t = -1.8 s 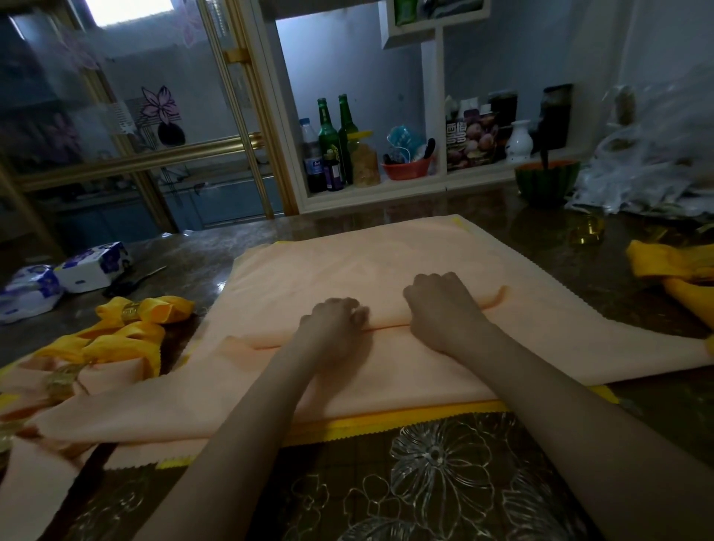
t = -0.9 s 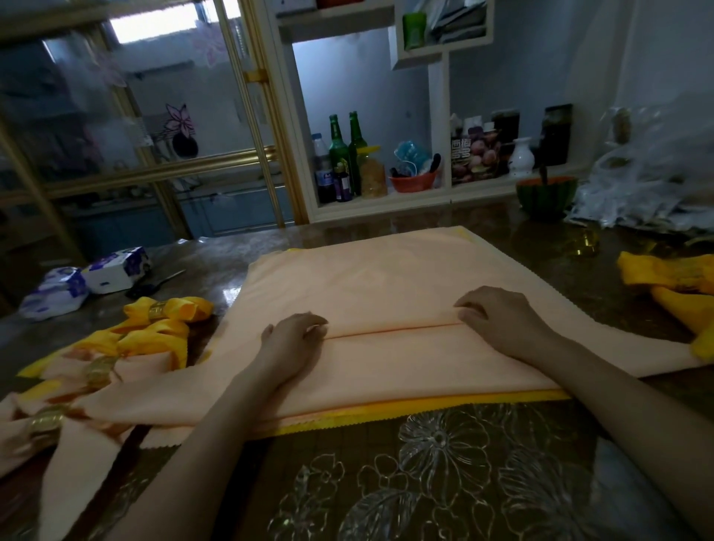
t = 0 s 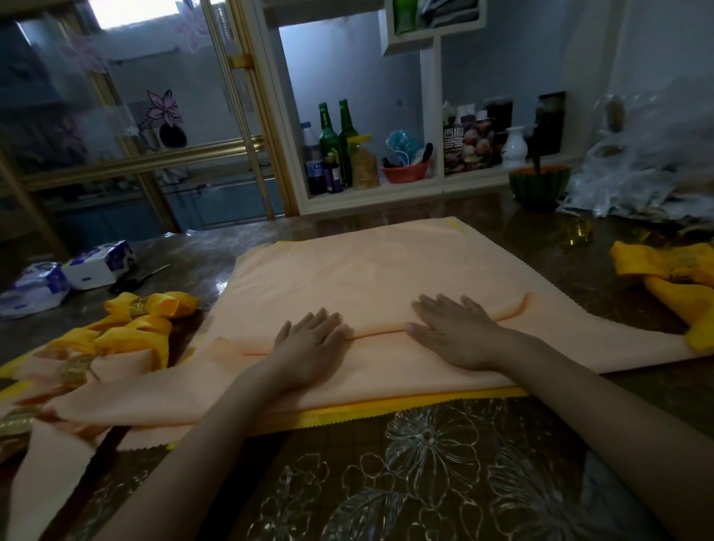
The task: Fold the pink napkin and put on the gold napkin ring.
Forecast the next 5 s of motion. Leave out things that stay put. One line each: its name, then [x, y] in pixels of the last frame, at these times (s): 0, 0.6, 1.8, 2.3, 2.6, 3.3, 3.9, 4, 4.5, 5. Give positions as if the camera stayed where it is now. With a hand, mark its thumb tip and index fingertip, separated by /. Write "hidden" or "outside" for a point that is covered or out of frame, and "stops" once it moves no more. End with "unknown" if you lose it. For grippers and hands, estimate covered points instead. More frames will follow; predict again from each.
pink cloth napkin: [379, 359] [384, 363] [390, 366] [390, 368] [395, 367] [399, 370] [412, 375] [406, 377] [442, 366] [453, 381]
left hand: [342, 326]/[340, 309] [327, 340]/[319, 333] [351, 339]/[356, 327] [365, 340]/[357, 344] [362, 346]/[370, 318] [386, 367]/[385, 353] [406, 359]/[389, 363] [405, 356]/[396, 350] [406, 371]/[430, 382] [434, 345]/[434, 393]
right hand: [409, 324]/[410, 299] [448, 324]/[448, 320] [434, 331]/[428, 325] [429, 339]/[430, 339] [437, 338]/[416, 324] [436, 365]/[425, 355] [404, 321]/[405, 321] [393, 340]/[393, 335] [529, 319]/[542, 319] [479, 413]/[481, 388]

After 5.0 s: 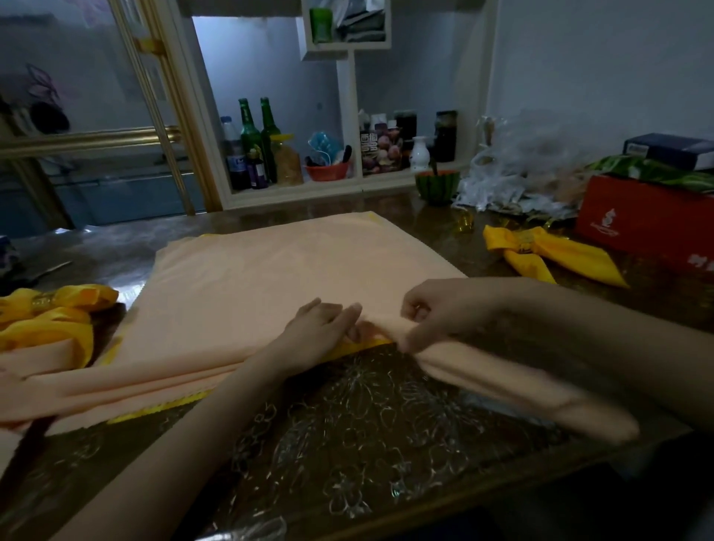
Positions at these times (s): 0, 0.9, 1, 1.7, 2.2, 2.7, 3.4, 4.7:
pink cloth napkin: [374, 328] [309, 350] [303, 350] [303, 332] [305, 348] [345, 360] [370, 342] [418, 307]
left hand: [359, 303]/[360, 342] [293, 335]/[289, 330] [283, 335]/[281, 331] [260, 328]/[251, 331] [273, 283]/[267, 291] [336, 360]/[330, 312] [365, 337]/[353, 329] [417, 299]/[411, 289]
right hand: [392, 345]/[394, 330] [337, 349]/[336, 341] [333, 348]/[332, 344] [340, 336]/[344, 316] [339, 333]/[343, 313] [346, 326]/[339, 309] [398, 276]/[394, 271] [615, 243]/[609, 234]

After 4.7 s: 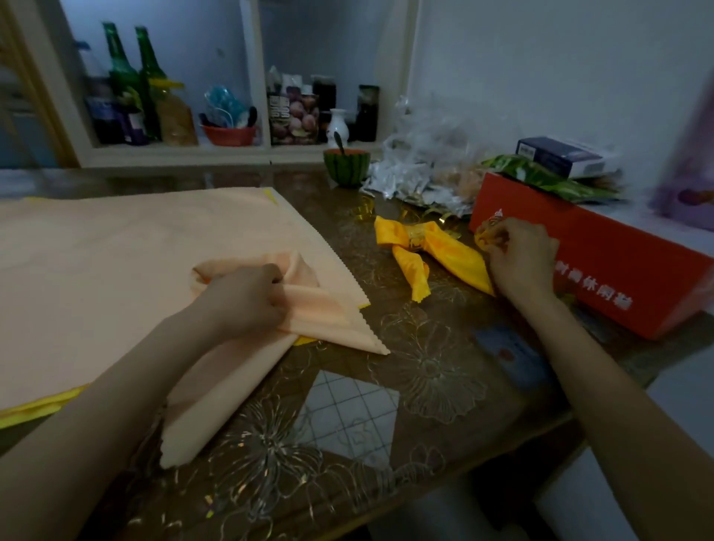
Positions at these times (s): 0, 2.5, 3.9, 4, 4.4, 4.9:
pink cloth napkin: [284, 307] [198, 293] [239, 313] [239, 312] [227, 308] [225, 273]
gold napkin ring: [489, 234] [264, 280] [255, 277] [257, 280] [258, 278] [252, 277]
left hand: [282, 299]/[280, 285] [274, 296]/[272, 273] [272, 288]/[260, 254] [278, 294]/[256, 255] [268, 297]/[246, 251] [201, 283]/[195, 263]
right hand: [493, 243]/[489, 234] [281, 291]/[281, 304] [267, 281]/[253, 271] [270, 287]/[251, 272] [275, 290]/[246, 265] [274, 288]/[249, 261]

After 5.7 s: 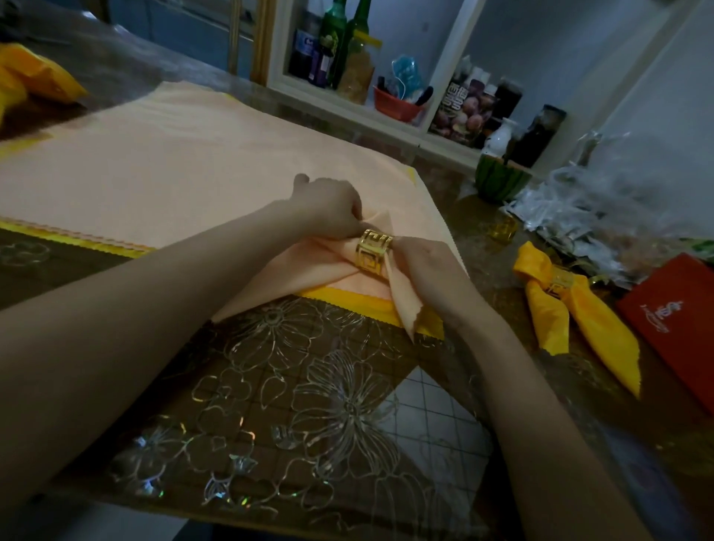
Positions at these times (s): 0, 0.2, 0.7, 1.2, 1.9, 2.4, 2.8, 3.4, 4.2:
pink cloth napkin: [335, 259] [332, 261] [332, 268] [332, 266] [327, 263] [331, 257] [332, 264] [344, 271] [403, 249]
gold napkin ring: [374, 250] [376, 251] [370, 253] [374, 251] [378, 247] [384, 247] [389, 252] [398, 254] [392, 232]
left hand: [376, 222]/[356, 217] [368, 220]/[364, 196] [359, 229]/[367, 211] [364, 227]/[372, 211] [357, 218]/[353, 208] [363, 226]/[367, 216] [359, 237]/[368, 229] [375, 243]/[390, 223] [394, 243]/[406, 204]
right hand: [397, 236]/[385, 263] [396, 247]/[378, 266] [388, 244]/[374, 232] [390, 245]/[374, 256] [393, 238]/[373, 260] [401, 238]/[379, 232] [402, 248]/[393, 233] [410, 252]/[407, 238] [436, 226]/[432, 233]

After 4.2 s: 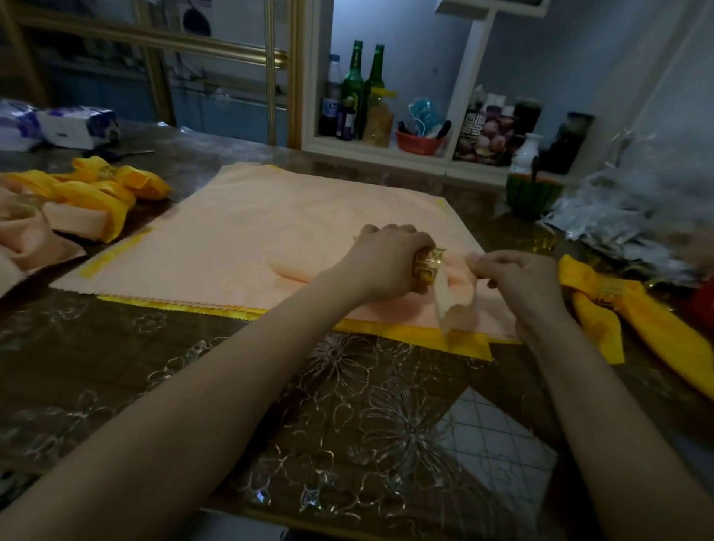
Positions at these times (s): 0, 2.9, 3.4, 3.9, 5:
pink cloth napkin: [441, 279] [442, 246] [435, 255] [429, 241] [424, 237]
gold napkin ring: [428, 264] [468, 238] [441, 233] [433, 219] [428, 212]
left hand: [431, 274]/[437, 239] [472, 261]/[457, 252] [454, 222]/[451, 239] [449, 224]/[445, 232] [442, 222]/[445, 221]
right hand: [467, 255]/[465, 262] [469, 245]/[460, 268] [459, 231]/[452, 266] [450, 252]/[442, 263] [472, 215]/[464, 251]

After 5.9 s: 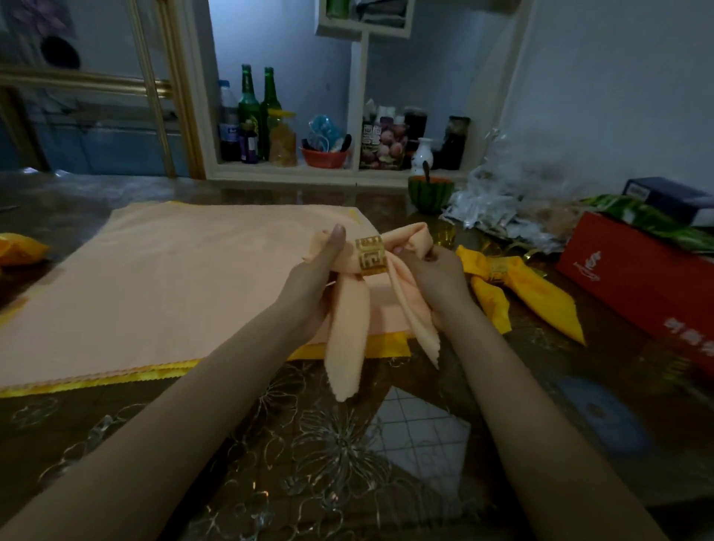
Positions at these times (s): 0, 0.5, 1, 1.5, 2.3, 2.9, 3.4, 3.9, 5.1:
pink cloth napkin: [366, 273] [558, 279] [542, 311] [538, 322] [522, 309] [522, 309] [522, 309] [522, 309] hidden
gold napkin ring: [370, 254] [566, 250] [538, 299] [551, 303] [535, 305] [535, 305] [535, 305] [535, 305] hidden
pink cloth napkin: [212, 273] [212, 273] [212, 273] [212, 273] [239, 277] [237, 277] [270, 295] [263, 314] [218, 296]
left hand: [351, 231]/[356, 250] [543, 263]/[547, 248] [526, 308]/[506, 303] [369, 295]/[359, 274] [358, 329]/[349, 332] [325, 308]/[334, 290] unknown
right hand: [397, 247]/[403, 247] [578, 249]/[557, 273] [562, 292]/[564, 303] [545, 298]/[520, 281] [365, 269]/[344, 267] [403, 264]/[384, 259] [396, 238]/[381, 233] [351, 253]/[345, 243] [271, 266]/[279, 254]

